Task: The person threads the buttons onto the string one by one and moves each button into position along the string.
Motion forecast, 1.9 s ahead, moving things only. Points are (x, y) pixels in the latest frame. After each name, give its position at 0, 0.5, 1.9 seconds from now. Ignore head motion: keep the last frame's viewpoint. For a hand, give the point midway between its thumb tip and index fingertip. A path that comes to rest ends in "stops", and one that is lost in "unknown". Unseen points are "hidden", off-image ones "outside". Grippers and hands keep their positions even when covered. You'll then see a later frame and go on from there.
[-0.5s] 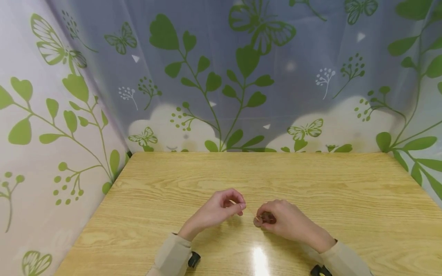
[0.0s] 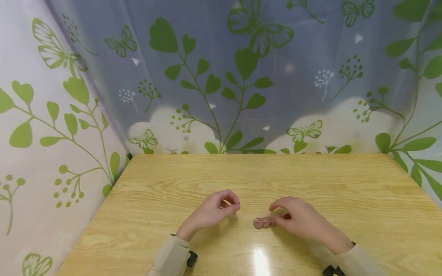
string threaded with pink and red buttons: (269, 222) (277, 220) (274, 205)
left hand: (239, 203) (235, 196) (224, 195)
right hand: (269, 210) (293, 204) (304, 204)

